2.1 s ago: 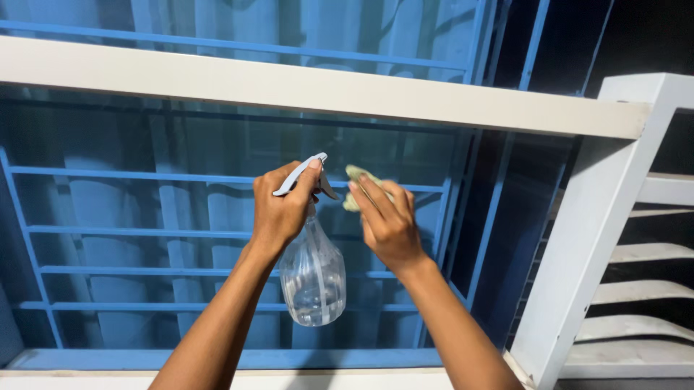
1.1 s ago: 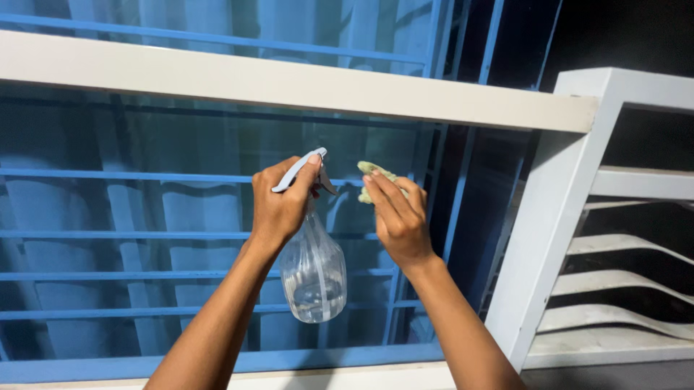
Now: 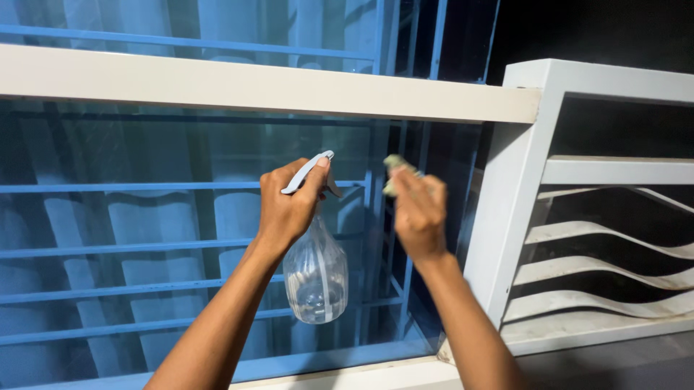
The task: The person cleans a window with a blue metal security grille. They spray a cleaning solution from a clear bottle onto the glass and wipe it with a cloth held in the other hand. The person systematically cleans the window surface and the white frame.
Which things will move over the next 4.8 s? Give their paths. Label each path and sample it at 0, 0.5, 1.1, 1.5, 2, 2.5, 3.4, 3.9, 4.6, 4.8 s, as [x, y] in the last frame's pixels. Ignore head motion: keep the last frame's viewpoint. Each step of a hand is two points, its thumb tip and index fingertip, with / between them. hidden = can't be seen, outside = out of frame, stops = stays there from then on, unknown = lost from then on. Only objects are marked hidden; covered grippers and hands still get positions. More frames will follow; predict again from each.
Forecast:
clear spray bottle: [314, 251] [330, 252] [354, 262] [360, 277] [353, 291] [354, 299] [353, 306] [331, 300] [330, 302] [325, 309]
small pale green cloth: [398, 174] [420, 173] [438, 168] [429, 199] [446, 209] [435, 231] [435, 223] [419, 209] [412, 232] [404, 212]
left hand: [324, 158]/[325, 182] [341, 159]/[340, 184] [369, 173]/[365, 203] [364, 195]/[368, 206] [363, 217]/[368, 222] [363, 226]/[373, 234] [366, 231]/[370, 241] [343, 220]/[350, 230] [336, 223]/[343, 234] [338, 226]/[344, 235]
right hand: [400, 184]/[392, 169] [427, 186]/[417, 169] [439, 176]/[438, 153] [434, 215]/[422, 197] [443, 230]/[443, 209] [433, 244]/[437, 219] [434, 234]/[440, 215] [420, 228]/[422, 204] [418, 245]/[412, 224] [405, 232]/[404, 208]

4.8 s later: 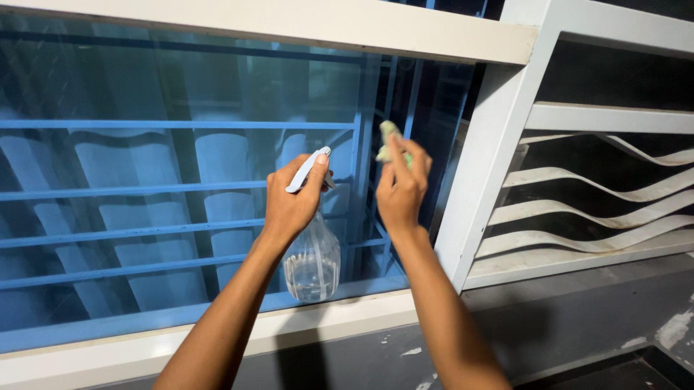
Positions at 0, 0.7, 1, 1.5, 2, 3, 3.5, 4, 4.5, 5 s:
clear spray bottle: [311, 235] [297, 249] [294, 251] [283, 248] [281, 244] [271, 247] [276, 243] [283, 228] [280, 230] [256, 230]
small pale green cloth: [390, 144] [386, 174] [396, 153] [387, 159] [369, 134] [370, 126] [350, 149] [320, 151] [322, 159] [314, 161]
left hand: [324, 155]/[330, 165] [339, 182]/[325, 188] [328, 181]/[313, 187] [311, 178]/[305, 185] [303, 170]/[302, 178] [285, 169]/[284, 188] [289, 166]/[287, 189] [290, 154]/[291, 173] [285, 153]/[290, 172] [255, 155]/[264, 176]
right hand: [390, 165]/[390, 140] [389, 187]/[385, 167] [391, 164]/[400, 143] [380, 175]/[390, 151] [365, 158]/[372, 130] [374, 150]/[374, 121] [352, 170]/[353, 142] [327, 171]/[316, 146] [330, 177]/[321, 154] [324, 180]/[311, 156]

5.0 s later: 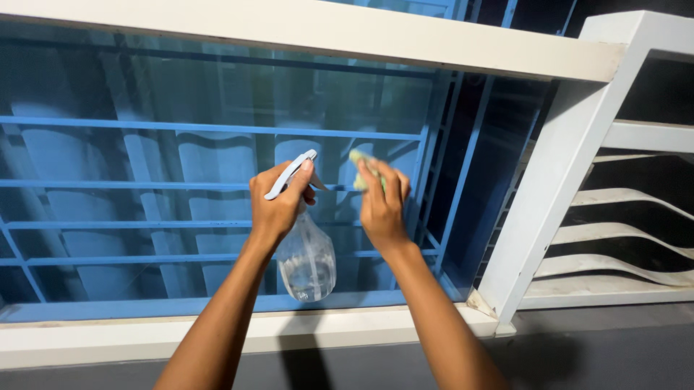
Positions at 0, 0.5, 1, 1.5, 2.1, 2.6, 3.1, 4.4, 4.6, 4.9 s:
clear spray bottle: [304, 233] [302, 243] [295, 239] [284, 241] [275, 238] [261, 239] [237, 240] [242, 245] [246, 251] [274, 276]
small pale green cloth: [362, 170] [360, 180] [348, 176] [336, 173] [358, 169] [342, 166] [321, 125] [327, 154] [323, 207] [343, 230]
left hand: [308, 163]/[314, 182] [305, 170]/[312, 188] [303, 164]/[306, 185] [289, 165]/[295, 184] [280, 162]/[286, 183] [264, 164]/[272, 183] [244, 164]/[252, 182] [239, 166]/[246, 179] [249, 174]/[247, 174] [265, 206]/[268, 208]
right hand: [371, 189]/[360, 165] [368, 198]/[358, 174] [356, 197]/[346, 172] [347, 192]/[334, 167] [364, 187]/[359, 160] [344, 185]/[341, 154] [317, 144]/[319, 113] [332, 173]/[322, 145] [334, 222]/[314, 201] [347, 242]/[335, 222]

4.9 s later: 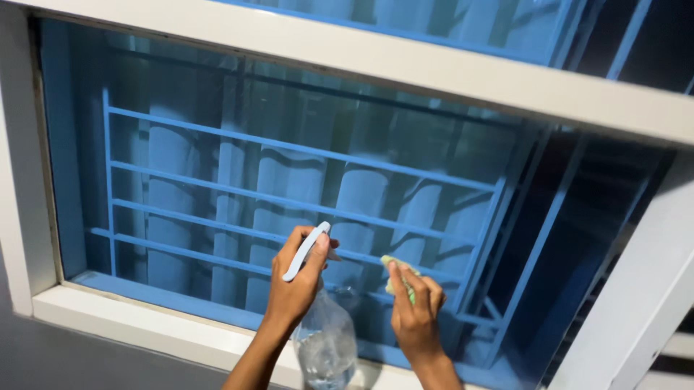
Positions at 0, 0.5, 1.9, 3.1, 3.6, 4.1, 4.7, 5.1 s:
clear spray bottle: [321, 314] [313, 302] [321, 308] [335, 291] [346, 306] [350, 276] [353, 285] [355, 283]
small pale green cloth: [398, 276] [402, 278] [471, 222] [421, 235] [435, 241] [457, 211] [432, 198] [454, 204]
left hand: [324, 238]/[326, 241] [331, 216]/[336, 220] [349, 222]/[343, 234] [363, 214]/[362, 219] [369, 249]/[363, 233] [372, 212]/[369, 200] [375, 222]/[372, 210] [377, 222]/[374, 209]
right hand: [400, 290]/[391, 267] [401, 287]/[400, 265] [456, 234]/[471, 208] [421, 250]/[416, 220] [431, 258]/[430, 229] [446, 222]/[451, 192] [432, 224]/[432, 189] [446, 223]/[449, 192]

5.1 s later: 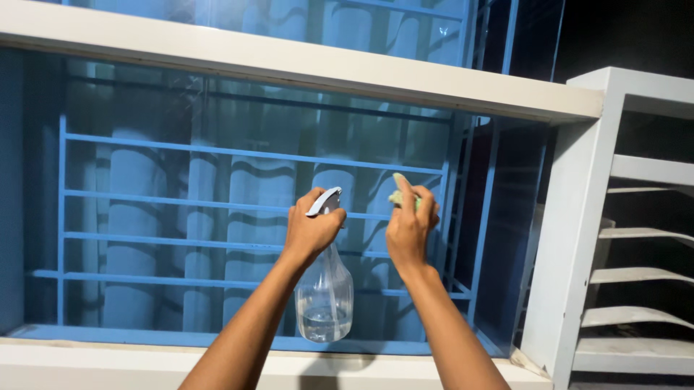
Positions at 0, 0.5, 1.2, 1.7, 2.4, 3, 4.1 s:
clear spray bottle: [324, 272] [331, 268] [341, 271] [355, 267] [370, 271] [375, 270] [388, 271]
small pale green cloth: [402, 193] [391, 195] [413, 212] [443, 205] [423, 201] [433, 219] [467, 202]
left hand: [338, 211]/[334, 202] [344, 206]/[338, 198] [357, 210]/[354, 201] [371, 207]/[369, 200] [389, 208]/[384, 202] [391, 208]/[389, 201] [408, 211]/[406, 202]
right hand: [398, 211]/[397, 181] [396, 211]/[386, 183] [415, 225]/[407, 200] [435, 219]/[430, 194] [428, 219]/[419, 191] [436, 234]/[431, 208] [464, 214]/[465, 195]

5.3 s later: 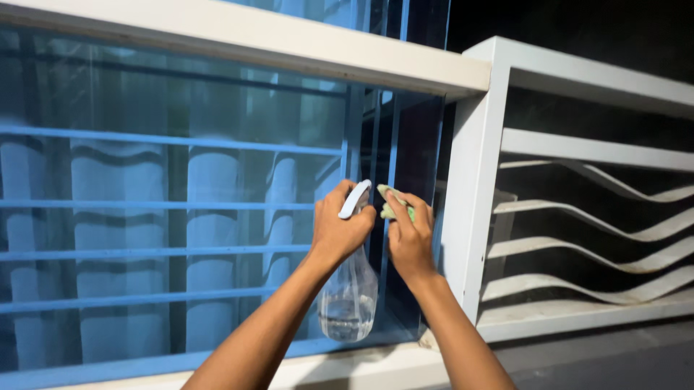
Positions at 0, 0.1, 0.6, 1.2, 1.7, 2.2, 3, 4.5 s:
clear spray bottle: [349, 270] [347, 264] [345, 263] [346, 269] [348, 273] [332, 274] [321, 278] [287, 281]
small pale green cloth: [393, 204] [406, 201] [413, 200] [418, 180] [419, 186] [415, 191] [403, 199] [359, 215]
left hand: [366, 204]/[362, 195] [363, 202]/[361, 192] [362, 202]/[360, 193] [365, 207]/[360, 194] [367, 211]/[365, 198] [348, 210]/[347, 203] [335, 215]/[333, 208] [303, 218]/[302, 210]
right hand: [400, 218]/[390, 191] [411, 219]/[403, 192] [419, 214]/[409, 188] [422, 200]/[414, 171] [419, 202]/[416, 175] [415, 207]/[413, 181] [403, 213]/[398, 188] [362, 230]/[352, 204]

